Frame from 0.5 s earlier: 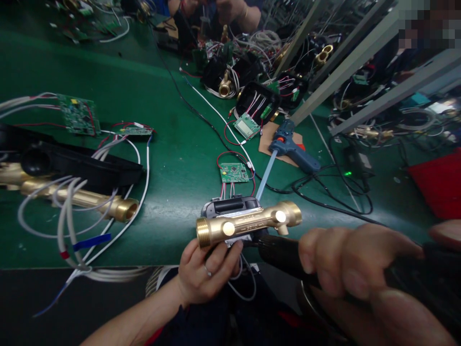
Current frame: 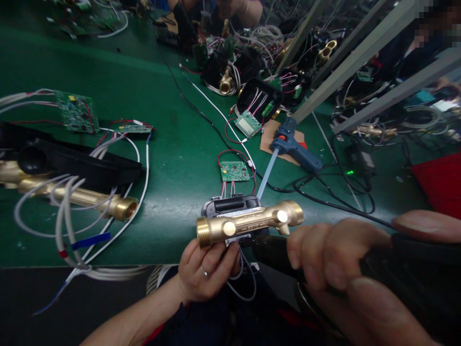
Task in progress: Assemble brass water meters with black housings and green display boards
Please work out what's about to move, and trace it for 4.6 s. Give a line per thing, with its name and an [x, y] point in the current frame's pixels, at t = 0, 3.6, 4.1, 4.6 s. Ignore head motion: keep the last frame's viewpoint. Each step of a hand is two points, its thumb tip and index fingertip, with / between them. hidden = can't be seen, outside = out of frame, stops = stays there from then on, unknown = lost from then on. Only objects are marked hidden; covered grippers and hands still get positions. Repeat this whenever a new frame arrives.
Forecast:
black electric screwdriver: [346, 261] [327, 206] stops

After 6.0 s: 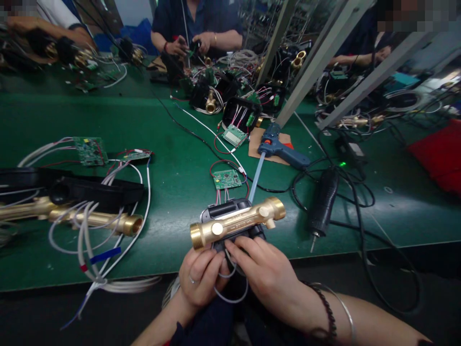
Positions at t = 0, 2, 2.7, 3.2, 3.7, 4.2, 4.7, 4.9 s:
brass water meter with black housing: [236, 224] [240, 223] [234, 225] [225, 230] [215, 236] [227, 238] [192, 195] [193, 197]
black electric screwdriver: [323, 204] [307, 250] [286, 221] hidden hidden hidden [362, 195] [362, 195]
right hand: [243, 257]/[227, 246] [255, 252]/[286, 211] [247, 236]/[252, 199] unknown

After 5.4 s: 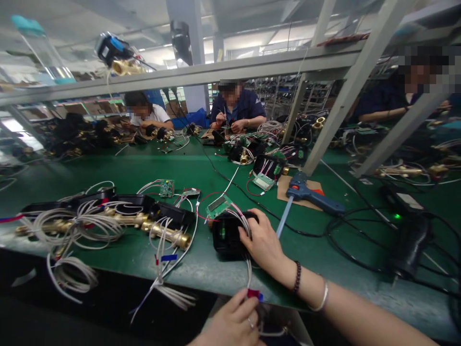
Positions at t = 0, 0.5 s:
brass water meter with black housing: [232, 235] [209, 228]
left hand: [271, 341]/[256, 327] [168, 286]/[166, 303]
right hand: [243, 226]/[242, 223] [225, 237]/[221, 223]

